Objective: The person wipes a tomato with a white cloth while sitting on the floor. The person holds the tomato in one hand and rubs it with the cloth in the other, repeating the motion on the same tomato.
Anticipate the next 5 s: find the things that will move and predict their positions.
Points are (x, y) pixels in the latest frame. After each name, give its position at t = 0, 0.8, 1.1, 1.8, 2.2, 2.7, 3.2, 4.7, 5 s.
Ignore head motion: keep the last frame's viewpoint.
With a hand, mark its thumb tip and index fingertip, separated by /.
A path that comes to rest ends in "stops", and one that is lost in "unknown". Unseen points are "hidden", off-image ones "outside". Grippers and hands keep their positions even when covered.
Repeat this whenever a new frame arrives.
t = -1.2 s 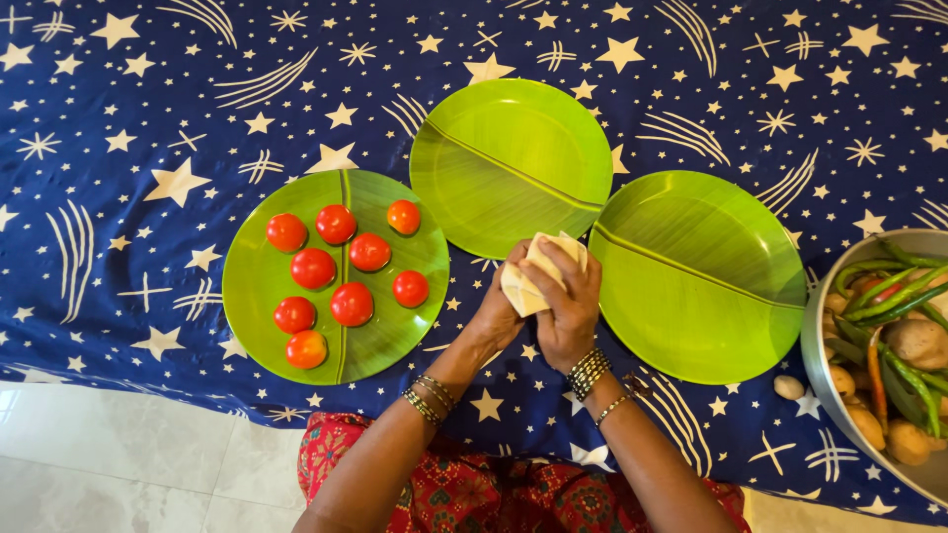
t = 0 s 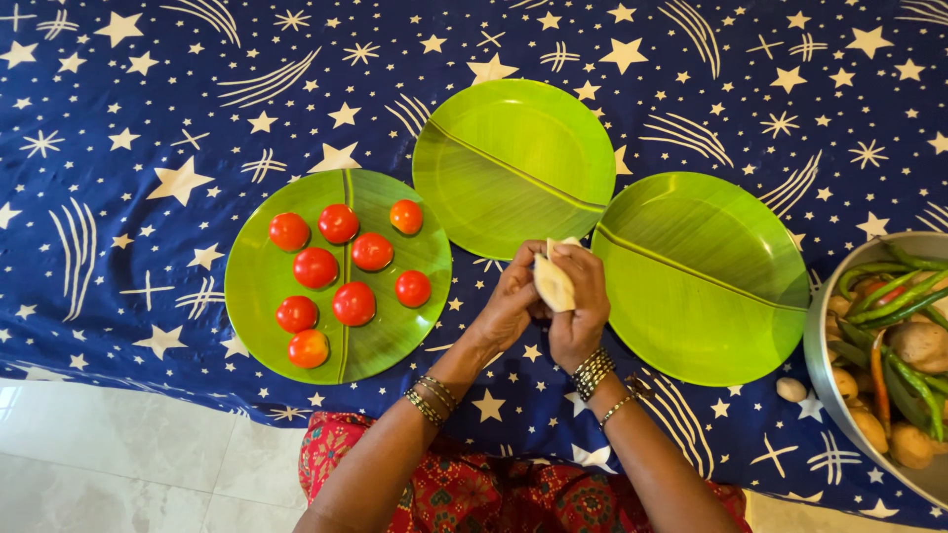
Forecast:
white cloth: (554, 278) (563, 274) (545, 278) (574, 269) (552, 265) (557, 263) (559, 262) (560, 264) (572, 270)
right hand: (558, 282)/(554, 256) (561, 279)/(564, 249) (549, 284)/(548, 254) (568, 278)/(577, 246) (548, 283)/(545, 251) (541, 284)/(541, 257) (552, 285)/(551, 257) (554, 283)/(553, 260) (556, 284)/(566, 257)

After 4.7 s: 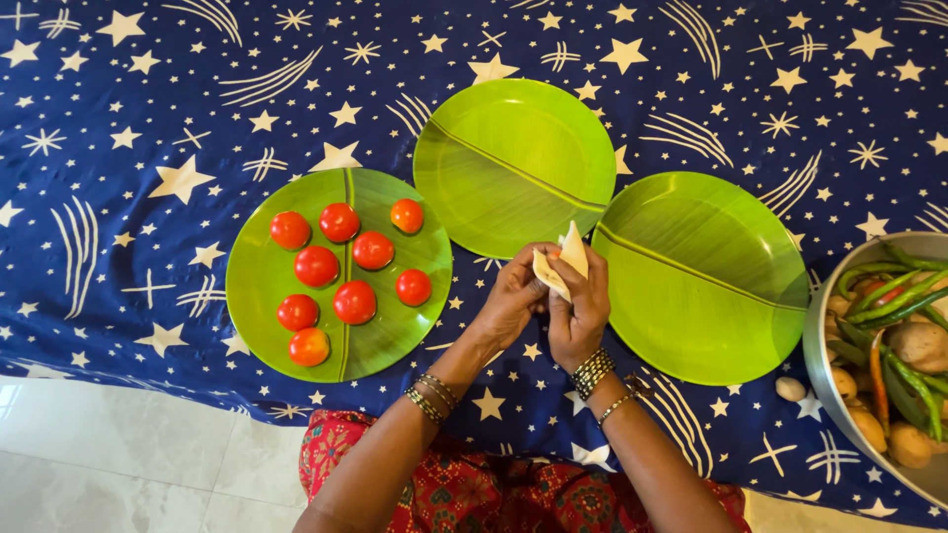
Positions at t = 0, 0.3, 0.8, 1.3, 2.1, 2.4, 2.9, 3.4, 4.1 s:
white cloth: (561, 264) (573, 270) (578, 267) (578, 277) (577, 278) (588, 272) (555, 283) (567, 274) (578, 289)
left hand: (550, 272)/(558, 251) (560, 289)/(570, 253) (555, 279)/(568, 250) (562, 296)/(564, 273) (546, 275)/(559, 265) (545, 276)/(556, 258) (550, 275)/(565, 253) (559, 286)/(565, 252) (562, 290)/(571, 271)
right hand: (556, 283)/(555, 260) (558, 283)/(567, 257) (571, 277)/(575, 252) (554, 278)/(579, 240) (561, 283)/(563, 261) (566, 282)/(584, 255) (536, 297)/(552, 260) (551, 281)/(560, 254) (577, 278)/(568, 267)

